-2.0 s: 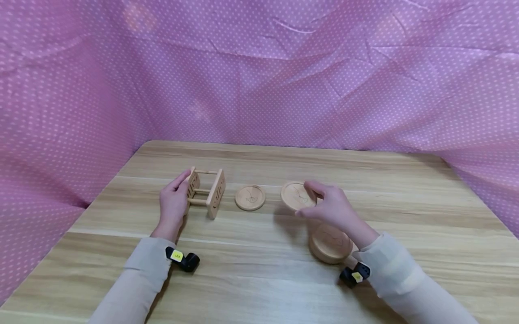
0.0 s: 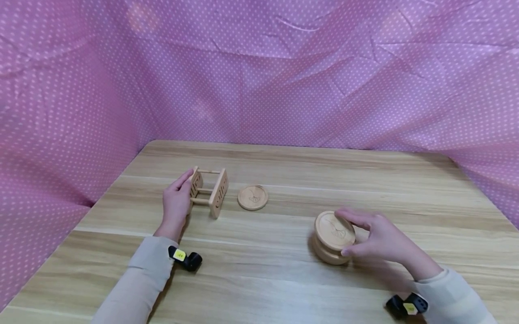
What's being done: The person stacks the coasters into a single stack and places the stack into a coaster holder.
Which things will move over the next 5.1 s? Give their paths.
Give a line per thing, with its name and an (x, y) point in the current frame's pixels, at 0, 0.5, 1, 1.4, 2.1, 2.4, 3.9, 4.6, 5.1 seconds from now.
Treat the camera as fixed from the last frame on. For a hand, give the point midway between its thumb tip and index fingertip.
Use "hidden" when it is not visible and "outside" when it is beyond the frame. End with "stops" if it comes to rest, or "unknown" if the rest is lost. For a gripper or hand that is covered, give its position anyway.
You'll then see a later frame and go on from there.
right hand: (333, 230) (333, 232) (333, 233) (333, 235) (334, 235) (334, 234) (321, 205) (292, 190) (271, 183)

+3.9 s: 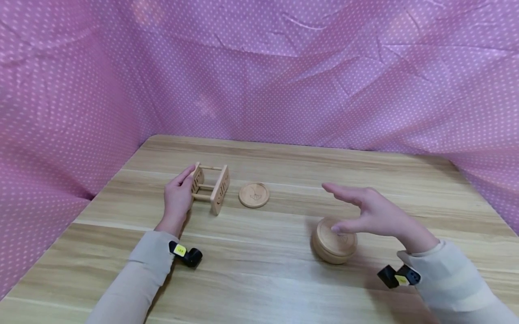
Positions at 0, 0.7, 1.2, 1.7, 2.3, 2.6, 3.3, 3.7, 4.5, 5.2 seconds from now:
right hand: (324, 206) (295, 190) (274, 183) (264, 175) (257, 179) (251, 179) unknown

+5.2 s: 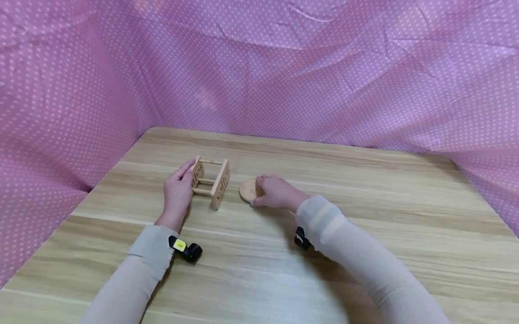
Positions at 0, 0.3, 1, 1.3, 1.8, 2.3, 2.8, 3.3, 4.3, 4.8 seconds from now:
round wooden coaster: (255, 190) (256, 189) (263, 179) (268, 174) (276, 164) (280, 161) (288, 167) (302, 174) (332, 209) (337, 225)
right hand: (250, 193) (252, 198) (260, 178) (265, 173) (272, 165) (277, 161) (285, 166) (299, 174) (329, 207) (334, 223)

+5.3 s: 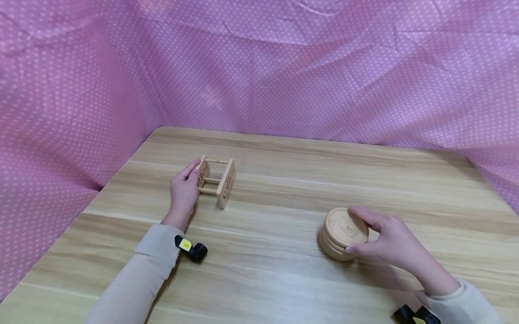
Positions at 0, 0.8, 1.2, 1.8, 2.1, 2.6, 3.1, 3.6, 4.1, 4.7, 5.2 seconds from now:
stack of wooden coasters: (341, 238) (341, 238) (341, 238) (341, 238) (341, 238) (371, 242) (368, 239) (368, 240) (365, 236) (360, 236) (354, 234)
left hand: (195, 163) (196, 162) (190, 155) (294, 187) (324, 218) (336, 233) (342, 233) (346, 240) (345, 237) (343, 234) (338, 228)
right hand: (343, 226) (348, 228) (355, 228) (365, 233) (359, 239) (349, 240) (343, 239) (342, 241) (341, 242) (341, 239) (339, 234)

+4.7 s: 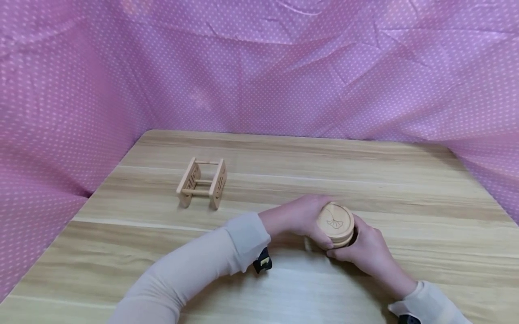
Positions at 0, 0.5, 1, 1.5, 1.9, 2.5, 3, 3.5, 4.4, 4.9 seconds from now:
round wooden coaster: (335, 221) (330, 218) (316, 214) (306, 210) (303, 210) (298, 208) (276, 203) (253, 195) (215, 175) (200, 170)
stack of wooden coasters: (335, 226) (331, 224) (322, 220) (317, 216) (314, 215) (310, 212) (288, 205) (266, 196) (229, 176) (213, 171)
left hand: (330, 227) (326, 222) (318, 217) (308, 214) (304, 215) (301, 212) (280, 207) (257, 199) (223, 180) (209, 176)
right hand: (329, 233) (327, 228) (323, 223) (318, 216) (310, 216) (305, 216) (283, 207) (262, 197) (227, 177) (213, 172)

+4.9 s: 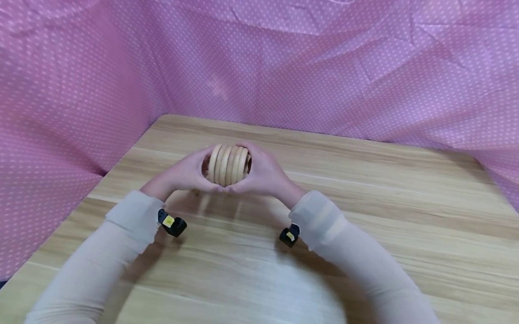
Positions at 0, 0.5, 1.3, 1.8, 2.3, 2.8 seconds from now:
round wooden coaster: (214, 164) (204, 160) (198, 155) (198, 154) (202, 163) (202, 162)
stack of wooden coasters: (228, 166) (218, 162) (211, 157) (211, 156) (213, 165) (214, 164)
left hand: (223, 171) (215, 166) (209, 160) stops
right hand: (228, 167) (218, 163) (213, 156) (211, 156) (216, 158) (217, 159)

